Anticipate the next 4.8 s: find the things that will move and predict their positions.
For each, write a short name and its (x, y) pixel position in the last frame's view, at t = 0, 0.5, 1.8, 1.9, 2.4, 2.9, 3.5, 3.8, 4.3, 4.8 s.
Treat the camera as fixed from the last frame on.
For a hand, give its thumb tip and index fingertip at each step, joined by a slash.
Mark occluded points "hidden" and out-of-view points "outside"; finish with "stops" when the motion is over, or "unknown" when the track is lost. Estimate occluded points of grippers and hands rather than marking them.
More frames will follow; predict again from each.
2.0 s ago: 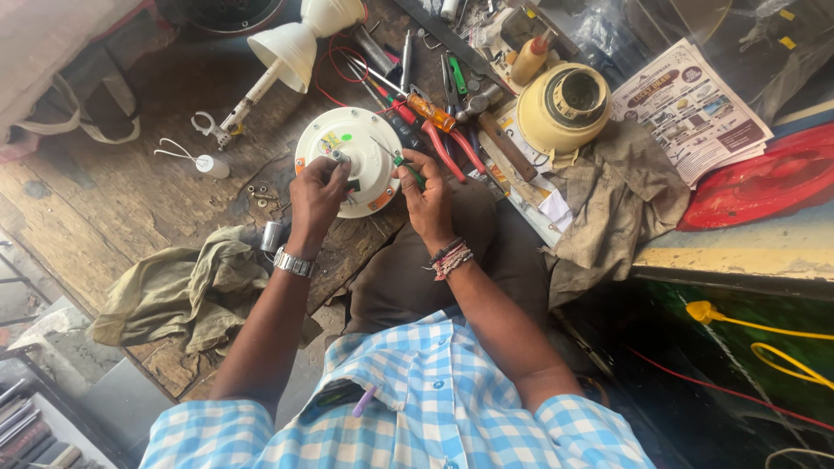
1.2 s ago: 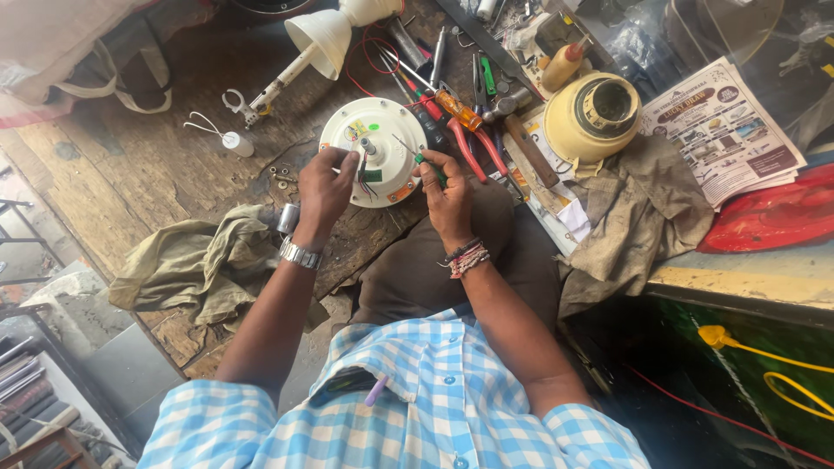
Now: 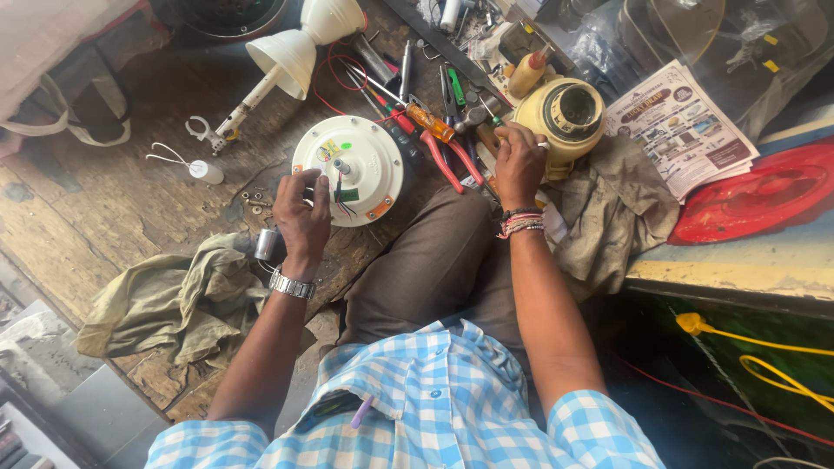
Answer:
black-handled screwdriver: (392, 128) (392, 128) (422, 114) (443, 110) (439, 120) (435, 123) (433, 124) (423, 118) (408, 120) (420, 120)
left hand: (324, 180)/(317, 175) (340, 183)/(310, 157) (370, 166)/(349, 129) (370, 166)/(349, 130) (374, 165)/(341, 130) stops
right hand: (502, 140)/(498, 129) (445, 153)/(451, 134) (429, 127)/(439, 101) (438, 117)/(451, 90) (434, 119)/(463, 73) (431, 123)/(461, 78) (426, 124)/(452, 80) (408, 120)/(429, 67) (413, 72)/(405, 79) (418, 72)/(426, 99)

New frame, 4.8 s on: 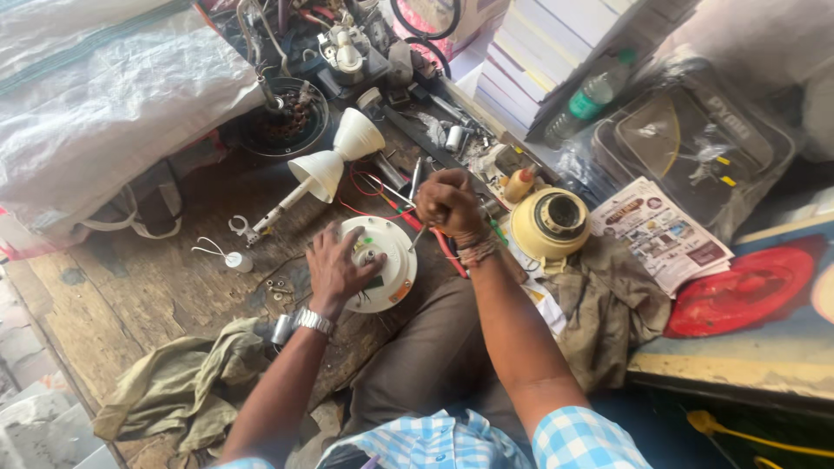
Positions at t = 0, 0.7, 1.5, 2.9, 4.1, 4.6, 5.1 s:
black-handled screwdriver: (429, 221) (457, 249) (417, 247) stops
folded wad of banknotes: hidden hidden hidden hidden (442, 298) (414, 313) (423, 310)
purple banknote: hidden hidden hidden hidden hidden (415, 292) (437, 291)
left hand: (383, 260)/(360, 231) (386, 249)/(362, 223) (380, 251)/(353, 224) (381, 252)/(353, 225) (428, 339)/(416, 265) (398, 292)/(414, 256) (409, 292)/(419, 260)
right hand: (427, 184)/(434, 205) (456, 260)/(458, 242) outside outside (445, 316)/(455, 287) (415, 359)/(425, 296) (462, 306)/(462, 283)

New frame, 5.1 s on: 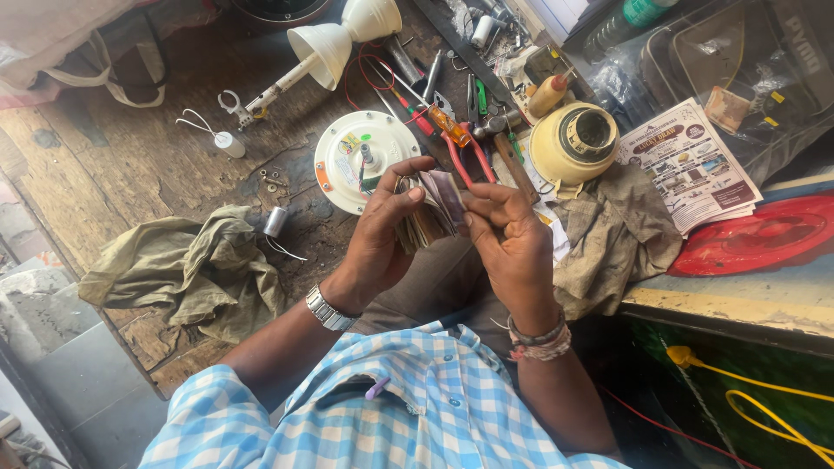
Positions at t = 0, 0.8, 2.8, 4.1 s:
folded wad of banknotes: (425, 215) (405, 230) (414, 330) (418, 277)
purple banknote: (443, 197) (442, 203) outside hidden
folded orange banknote: (726, 108) (726, 108) (726, 108) (506, 242)
left hand: (413, 191)/(427, 161) (415, 218)/(417, 187) (423, 351)/(435, 318) (435, 301)/(437, 279)
right hand: (467, 215)/(470, 191) (442, 231)/(448, 213) outside (511, 253)/(529, 251)

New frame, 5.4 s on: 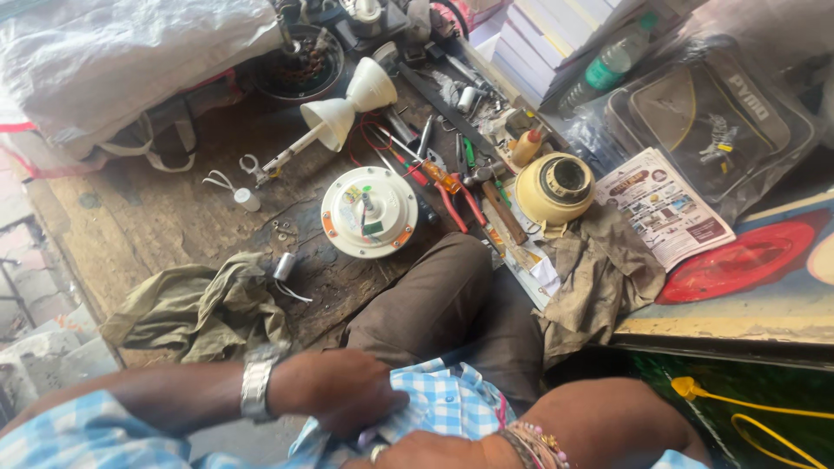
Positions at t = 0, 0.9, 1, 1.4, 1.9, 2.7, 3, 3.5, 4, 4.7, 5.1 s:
left hand: (370, 422)/(377, 403) (355, 383)/(386, 376) (356, 400)/(391, 398) (350, 400)/(390, 395) (352, 406)/(398, 396) (344, 393)/(402, 370) (350, 451)/(400, 405) (391, 438)/(413, 423) (370, 419)/(380, 404) (322, 379)/(374, 350) (378, 214)/(367, 182)

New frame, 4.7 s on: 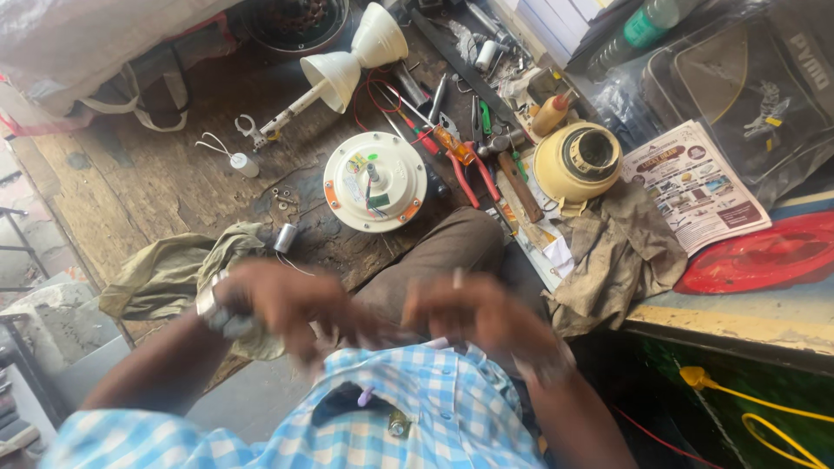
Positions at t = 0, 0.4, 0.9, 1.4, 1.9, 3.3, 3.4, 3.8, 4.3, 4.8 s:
black-handled screwdriver: (431, 176) (431, 176) (431, 176) (431, 176) (431, 176) (461, 149) (471, 145) stops
orange-handled screwdriver: (446, 138) (446, 138) (446, 132) (463, 126) (455, 133) (434, 118) stops
left hand: (323, 359)/(377, 330) (385, 182)/(374, 147) (400, 185)/(385, 145) stops
right hand: (435, 331)/(419, 304) (442, 183)/(445, 167) (456, 147)/(466, 128) (474, 119)/(495, 94) (458, 125)/(476, 100) (465, 156)/(480, 132) (477, 153)/(498, 121) (481, 157)/(503, 120) (482, 151)/(511, 123) (481, 148)/(510, 123)

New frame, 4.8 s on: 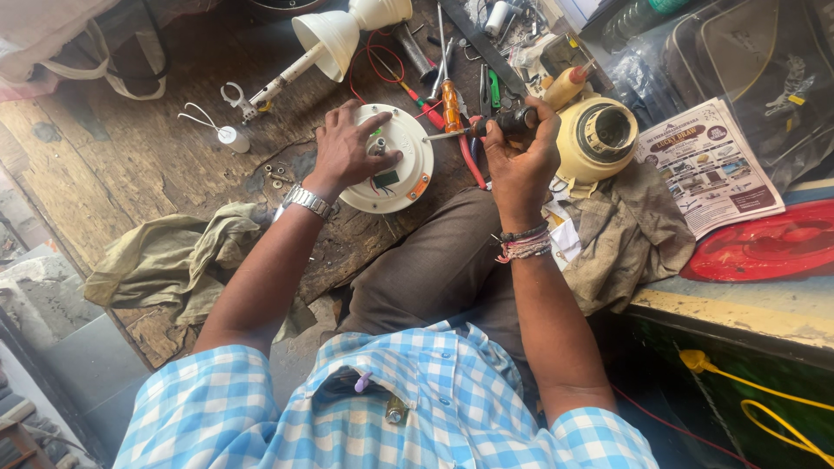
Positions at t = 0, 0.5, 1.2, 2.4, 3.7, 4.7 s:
black-handled screwdriver: (485, 126) (444, 104) (440, 98) (426, 81) (438, 87) (440, 95)
right hand: (491, 124)/(524, 98) (455, 51)/(446, 38) (456, 41)/(449, 57) (406, 78)/(420, 80) (426, 98)/(443, 54) (432, 82)/(454, 76)

